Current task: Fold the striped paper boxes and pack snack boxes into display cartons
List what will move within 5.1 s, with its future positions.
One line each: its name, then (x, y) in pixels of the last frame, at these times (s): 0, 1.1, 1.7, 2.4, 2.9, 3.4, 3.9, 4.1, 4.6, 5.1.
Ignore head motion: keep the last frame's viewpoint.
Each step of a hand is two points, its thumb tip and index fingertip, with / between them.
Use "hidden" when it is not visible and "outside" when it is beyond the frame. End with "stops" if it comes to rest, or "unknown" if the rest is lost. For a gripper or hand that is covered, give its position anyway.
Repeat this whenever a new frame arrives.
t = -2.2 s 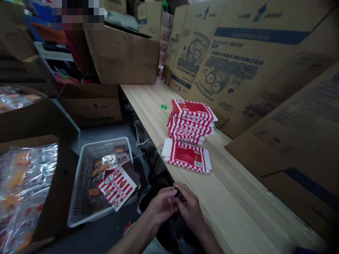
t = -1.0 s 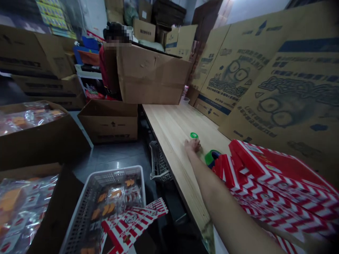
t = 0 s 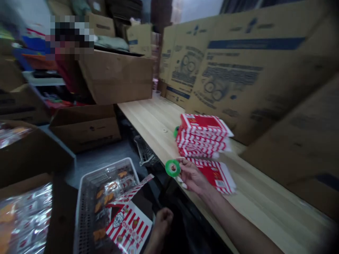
green tape roll: (173, 168) hidden hidden hidden outside outside outside outside outside outside

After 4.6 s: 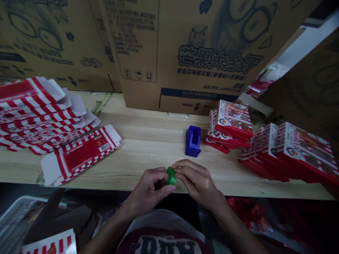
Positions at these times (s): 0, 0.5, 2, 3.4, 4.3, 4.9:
green tape roll: (171, 176) (173, 180) (176, 183) (171, 171) (168, 165) (166, 164)
black tape spindle: hidden hidden hidden hidden (155, 167) (162, 166)
left hand: (175, 185)/(162, 191) (178, 189)/(164, 195) (180, 195)/(172, 200) (170, 179)/(170, 176) (163, 168)/(160, 165) (165, 167)/(164, 168)
right hand: (179, 176)/(172, 176) (180, 180)/(173, 177) (185, 170)/(178, 175) (173, 169)/(175, 172) (171, 166)/(174, 170) (168, 169)/(167, 171)

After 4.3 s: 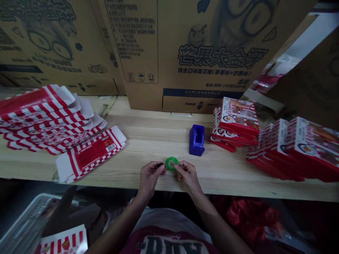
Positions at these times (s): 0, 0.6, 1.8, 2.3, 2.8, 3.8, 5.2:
green tape roll: (172, 164) (170, 163) (168, 171) (171, 175) (174, 179) (178, 195) (178, 173)
black tape spindle: (158, 165) (166, 165) (168, 174) (171, 180) (174, 183) (178, 189) (181, 175)
left hand: (166, 166)/(163, 164) (169, 166)/(167, 166) (167, 179)/(166, 172) (169, 183)/(167, 178) (171, 184)/(170, 179) (168, 200)/(178, 188) (178, 185)/(175, 166)
right hand: (175, 164)/(177, 169) (171, 167)/(171, 169) (170, 177)/(178, 178) (173, 181)/(175, 178) (176, 183)/(178, 181) (186, 196)/(181, 187) (184, 174)/(184, 182)

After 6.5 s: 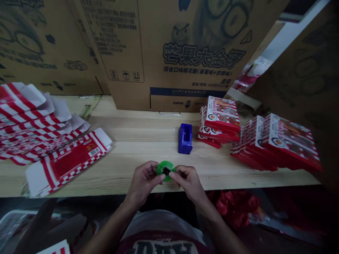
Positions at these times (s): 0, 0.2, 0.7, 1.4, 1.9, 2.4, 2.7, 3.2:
green tape roll: (166, 171) (174, 163) (188, 129) (187, 131) stops
black tape spindle: (166, 171) (174, 163) hidden hidden hidden hidden hidden hidden
left hand: (167, 175)/(163, 169) (171, 170)/(170, 160) (161, 160)/(163, 158) (161, 160)/(163, 160) (177, 157)/(174, 147) (186, 151)/(182, 138) (184, 151)/(182, 139) (184, 152)/(180, 140)
right hand: (169, 173)/(175, 182) (177, 163)/(184, 172) (185, 129)/(190, 136) (183, 136)/(190, 132) (189, 139)/(194, 134) (192, 146)/(196, 139) (192, 158)/(197, 151) (189, 155)/(188, 156)

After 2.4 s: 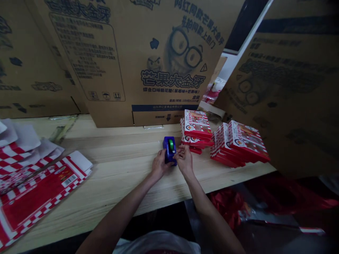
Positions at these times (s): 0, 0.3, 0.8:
right hand: (176, 156)/(179, 149) (178, 168)/(182, 160) (175, 165)/(174, 166)

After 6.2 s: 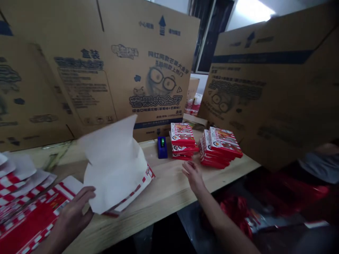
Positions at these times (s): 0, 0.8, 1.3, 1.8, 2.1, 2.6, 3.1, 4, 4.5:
striped display carton with white interior: (119, 173) (119, 161) (119, 157) stops
bunch of red striped snack boxes: (182, 135) (182, 143) (182, 148) (180, 189) (169, 197) (146, 197) (146, 195) (147, 195) (138, 202)
left hand: (91, 200)/(97, 194) (96, 177)/(101, 175) (97, 196)/(99, 186) (150, 188)/(154, 179) (151, 211)/(149, 185) (133, 237)/(118, 195) (137, 228)/(121, 195) (137, 219)/(119, 191) (137, 224)/(115, 194)

